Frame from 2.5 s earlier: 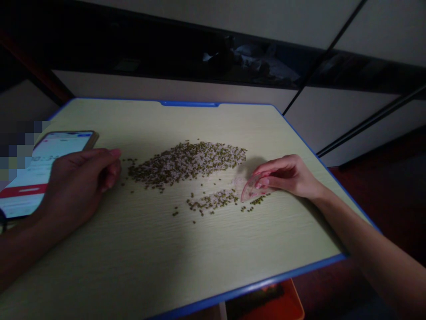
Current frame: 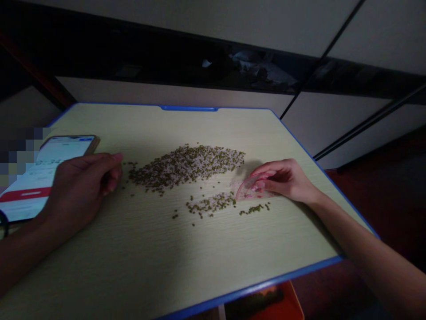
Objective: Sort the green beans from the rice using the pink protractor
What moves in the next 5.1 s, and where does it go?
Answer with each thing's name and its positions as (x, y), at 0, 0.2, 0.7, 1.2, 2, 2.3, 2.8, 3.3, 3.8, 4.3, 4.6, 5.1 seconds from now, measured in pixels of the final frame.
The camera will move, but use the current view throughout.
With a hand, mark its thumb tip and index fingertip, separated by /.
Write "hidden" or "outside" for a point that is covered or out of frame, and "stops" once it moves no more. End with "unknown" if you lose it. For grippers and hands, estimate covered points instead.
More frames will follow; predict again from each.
pink transparent protractor: (250, 188) (249, 186) (247, 185) (246, 183) (246, 184) (249, 186) (247, 185) (249, 193) (247, 187) (243, 186) (245, 189) (246, 196)

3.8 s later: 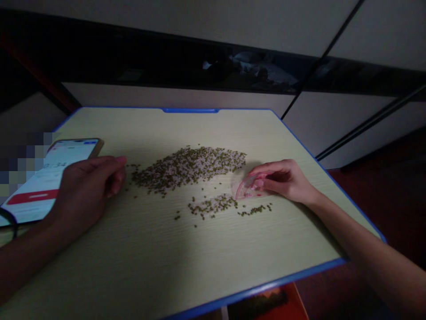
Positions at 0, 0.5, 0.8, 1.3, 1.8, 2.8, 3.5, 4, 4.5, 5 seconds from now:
pink transparent protractor: (248, 188) (245, 187) (247, 190) (247, 197) (246, 193) (244, 187) (243, 186) (244, 187) (248, 190) (247, 190)

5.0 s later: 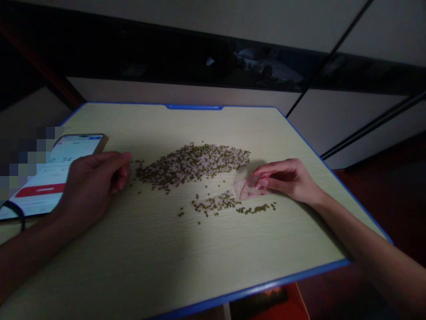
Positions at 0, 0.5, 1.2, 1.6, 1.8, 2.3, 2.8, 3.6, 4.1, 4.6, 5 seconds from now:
pink transparent protractor: (252, 188) (252, 195) (249, 191) (249, 193) (249, 196) (247, 201) (246, 218) (258, 233) (267, 180) (274, 186) (274, 208)
small bunch of green beans: (256, 209) (256, 209) (256, 209) (256, 209) (256, 209) (255, 210) (253, 225) (262, 242) (265, 232) stops
right hand: (259, 185)/(253, 178) (258, 189)/(250, 183) (257, 188)/(249, 179) (256, 188)/(247, 183) (255, 190)/(247, 185) (252, 194)/(243, 190) (250, 210)/(238, 209) (260, 227)/(247, 230) (273, 176)/(269, 167) (276, 184)/(270, 179) (279, 203)/(271, 198)

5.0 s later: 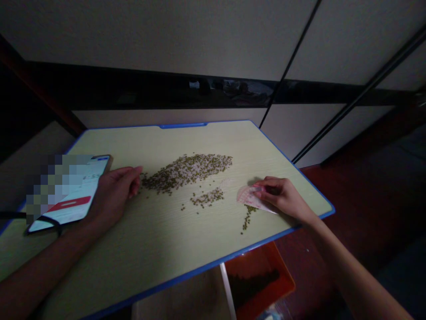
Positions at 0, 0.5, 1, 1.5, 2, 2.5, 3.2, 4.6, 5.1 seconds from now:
pink transparent protractor: (253, 197) (247, 207) (235, 214) (232, 214) (252, 212) (248, 193) (243, 203) (252, 228) (255, 232)
small bunch of green beans: (248, 216) (247, 221) hidden hidden hidden (249, 220) (249, 220) (256, 239) (260, 242)
right hand: (255, 192)/(251, 190) (254, 203)/(250, 198) (242, 214)/(248, 211) (238, 217)/(241, 223) (257, 217)/(261, 220) (253, 189)/(245, 182) (247, 199)/(238, 193) (257, 219)/(247, 214) (259, 223)/(249, 218)

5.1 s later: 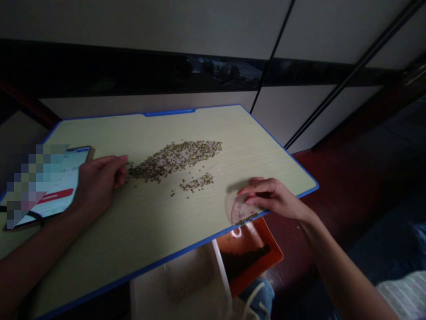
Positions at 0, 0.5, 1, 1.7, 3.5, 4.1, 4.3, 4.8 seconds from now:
pink transparent protractor: (242, 211) (245, 215) (234, 165) (210, 160) (192, 162) (175, 175) (170, 183) (155, 192)
small batch of mixed beans and rice: (197, 183) (197, 183) (197, 183) (197, 183) (197, 183) (197, 183) (191, 191) (182, 204)
left hand: (128, 160)/(122, 172) (128, 160)/(122, 172) (127, 161)/(122, 177) (126, 161)/(121, 181) (126, 163)/(121, 182) (127, 163)/(123, 181) stops
right hand: (245, 203)/(236, 199) (247, 210)/(240, 208) (236, 162)/(231, 157) (216, 157)/(212, 154) (199, 159)/(200, 159) (184, 170)/(184, 168) (179, 178)/(179, 176) (166, 185)/(168, 182)

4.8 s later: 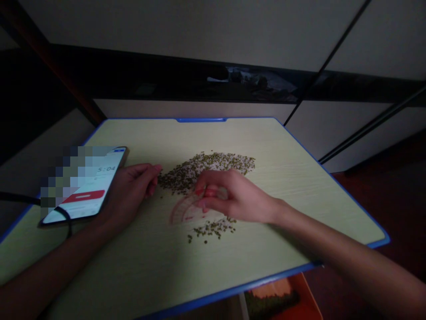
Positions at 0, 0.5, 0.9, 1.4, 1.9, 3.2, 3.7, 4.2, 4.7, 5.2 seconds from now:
pink transparent protractor: (188, 212) (261, 190) (261, 197) (261, 195) (261, 200) (257, 198) (260, 202) (259, 199) (256, 199) (254, 195)
right hand: (200, 205)/(202, 201) (270, 185)/(273, 185) (268, 192)/(270, 191) (269, 192)/(272, 191) (269, 194)/(271, 193) (265, 191)/(265, 192) (268, 196)/(269, 197) (265, 193)/(266, 194) (265, 192)/(266, 194) (263, 189)/(266, 190)

